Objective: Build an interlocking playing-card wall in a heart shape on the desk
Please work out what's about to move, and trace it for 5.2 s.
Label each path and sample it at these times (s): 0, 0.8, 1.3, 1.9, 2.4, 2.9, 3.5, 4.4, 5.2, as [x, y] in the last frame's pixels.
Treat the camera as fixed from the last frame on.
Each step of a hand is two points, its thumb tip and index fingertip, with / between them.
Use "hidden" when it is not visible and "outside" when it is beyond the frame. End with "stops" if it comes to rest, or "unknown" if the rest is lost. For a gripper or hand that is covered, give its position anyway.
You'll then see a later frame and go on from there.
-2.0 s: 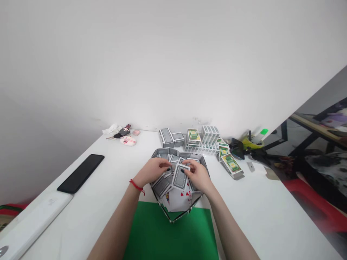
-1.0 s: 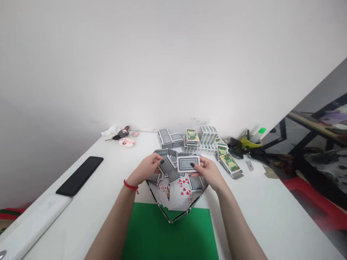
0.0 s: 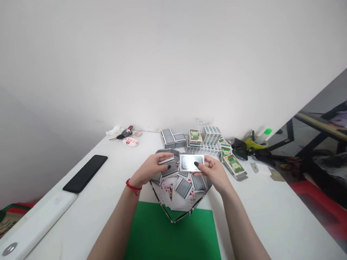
folded gray-backed playing card: [192, 163] [191, 163] [193, 162] [186, 170] [186, 174] [187, 166] stops
folded gray-backed playing card: [167, 162] [167, 163] [166, 162] [166, 172] [166, 175] [166, 171] [166, 170] [168, 163] [171, 164]
left hand: [170, 168]/[175, 156] [171, 167]/[172, 160] [171, 159]/[170, 156] [170, 157]/[173, 157] [172, 160]/[175, 160] [167, 155]/[171, 155] [167, 155]/[171, 155] [168, 150]/[173, 151] [178, 162]/[176, 157]
right hand: [197, 163]/[194, 159] [196, 164]/[194, 161] [197, 163]/[195, 159] [191, 170]/[186, 167] [190, 175]/[185, 173] [190, 166]/[188, 168] [188, 169]/[187, 172] [185, 168]/[184, 170] [185, 168]/[184, 166]

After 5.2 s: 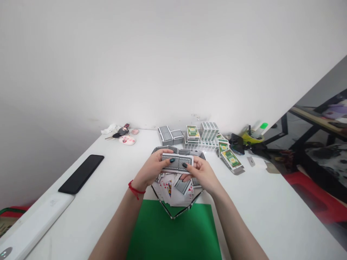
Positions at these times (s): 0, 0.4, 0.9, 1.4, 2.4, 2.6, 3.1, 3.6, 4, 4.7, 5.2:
folded gray-backed playing card: [182, 163] [170, 163] [160, 158] [166, 159] [173, 154] [173, 154] [176, 153] [181, 157] [179, 159] [183, 160] [175, 165]
folded gray-backed playing card: [169, 161] [162, 160] [152, 155] [156, 156] [160, 154] [159, 154] [162, 154] [165, 157] [164, 157] [172, 160] [167, 160]
folded gray-backed playing card: [182, 186] [182, 184] [185, 167] [187, 163] [192, 159] [193, 160] [196, 158] [197, 157] [193, 160] [189, 161] [184, 168]
left hand: [176, 159]/[174, 154] [167, 158]/[166, 152] [159, 157]/[157, 149] [164, 158]/[161, 150] [169, 154]/[164, 149] [169, 154]/[164, 149] [172, 155]/[166, 149] [175, 160]/[172, 154] [174, 160]/[170, 154] [179, 160]/[174, 155] [170, 162]/[170, 152]
right hand: [183, 165]/[183, 163] [182, 183]/[185, 174] [184, 170]/[184, 168] [188, 166]/[189, 162] [194, 159]/[195, 154] [195, 158]/[195, 154] [198, 160]/[200, 155] [197, 160]/[199, 156] [193, 160]/[195, 154] [188, 160]/[187, 158] [186, 165]/[185, 158]

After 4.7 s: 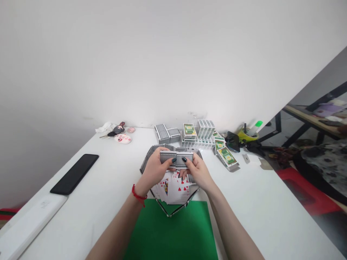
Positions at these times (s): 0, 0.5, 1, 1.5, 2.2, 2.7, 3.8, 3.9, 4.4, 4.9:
folded gray-backed playing card: [177, 159] [169, 165] [156, 184] [156, 198] [173, 177] [163, 195] stops
folded gray-backed playing card: [168, 158] [162, 159] [154, 173] [155, 184] [172, 168] [162, 194] stops
folded gray-backed playing card: [185, 160] [178, 169] [162, 192] [164, 207] [180, 184] [176, 198] stops
left hand: [175, 159]/[170, 154] [167, 160]/[166, 150] [157, 162]/[157, 162] [155, 170]/[159, 169] [144, 149]/[151, 149] [150, 154]/[153, 144] [147, 161]/[155, 149] [147, 162]/[156, 150] [149, 160]/[158, 149] [155, 155]/[164, 149]
right hand: [184, 158]/[183, 157] [182, 163]/[181, 156] [169, 180]/[170, 177] [173, 193]/[173, 192] [185, 175]/[183, 176] [203, 153]/[202, 148] [193, 155]/[187, 149] [186, 156]/[180, 154] [179, 156]/[173, 158] [178, 160]/[173, 160]

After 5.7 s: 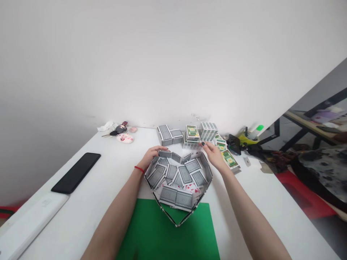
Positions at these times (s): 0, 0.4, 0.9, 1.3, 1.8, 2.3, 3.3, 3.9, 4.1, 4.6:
left hand: [158, 156]/[166, 150] [158, 157]/[167, 152] [158, 156]/[167, 154] [155, 157]/[164, 154] [172, 164]/[173, 157] [170, 161]/[166, 159] [167, 165]/[165, 162] [165, 156]/[166, 155] [155, 154]/[163, 152] [152, 159]/[161, 156]
right hand: [201, 146]/[196, 146] [196, 151]/[190, 151] [194, 153]/[190, 154] [194, 154]/[191, 154] [189, 160]/[187, 154] [185, 160]/[186, 159] [182, 164]/[182, 163] [188, 162]/[182, 153] [195, 156]/[190, 149] [198, 161]/[190, 159]

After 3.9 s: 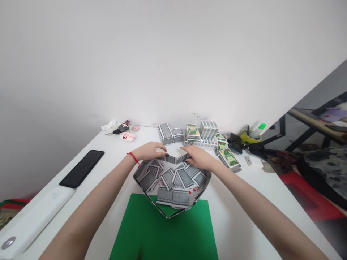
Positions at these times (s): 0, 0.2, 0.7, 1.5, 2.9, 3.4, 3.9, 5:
left hand: [165, 154]/[167, 153] [155, 152]/[163, 150] [153, 157]/[161, 154] [148, 161]/[162, 152] [157, 208]/[156, 202] [161, 207]/[158, 202] [166, 208]/[164, 203] [150, 194]/[147, 185]
right hand: [187, 160]/[182, 151] [195, 154]/[190, 148] [198, 159]/[190, 157] [199, 160]/[193, 150] [204, 198]/[201, 201] [201, 200]/[198, 200] [197, 205]/[194, 201] [201, 200]/[202, 184]

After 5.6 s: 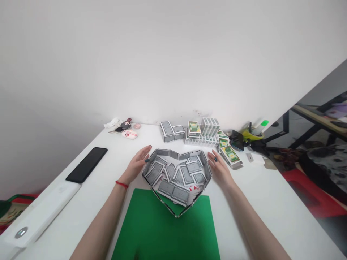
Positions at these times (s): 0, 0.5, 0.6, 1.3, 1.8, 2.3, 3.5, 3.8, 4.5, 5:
heart-shaped playing-card wall: [177, 181] [176, 181] [176, 182] [176, 183] [177, 182] [177, 182] [210, 201] [234, 203] [198, 196] [182, 190]
pile of loose playing cards: [176, 176] [176, 176] [176, 176] [176, 176] [176, 176] [176, 176] [176, 176] [176, 176] [154, 177] [134, 179]
left hand: [147, 160]/[150, 148] [149, 162]/[160, 149] [150, 161]/[160, 149] [151, 161]/[159, 148] [155, 155]/[164, 148] [156, 153]/[164, 148] [186, 161]/[195, 157] [214, 162]/[223, 160] [182, 155]/[187, 155] [167, 151]/[173, 151]
right hand: [214, 161]/[212, 151] [204, 164]/[200, 150] [204, 165]/[200, 150] [206, 168]/[200, 151] [202, 162]/[194, 149] [201, 160]/[193, 150] [233, 169]/[223, 157] [249, 169]/[241, 158] [211, 165]/[207, 155] [205, 162]/[197, 151]

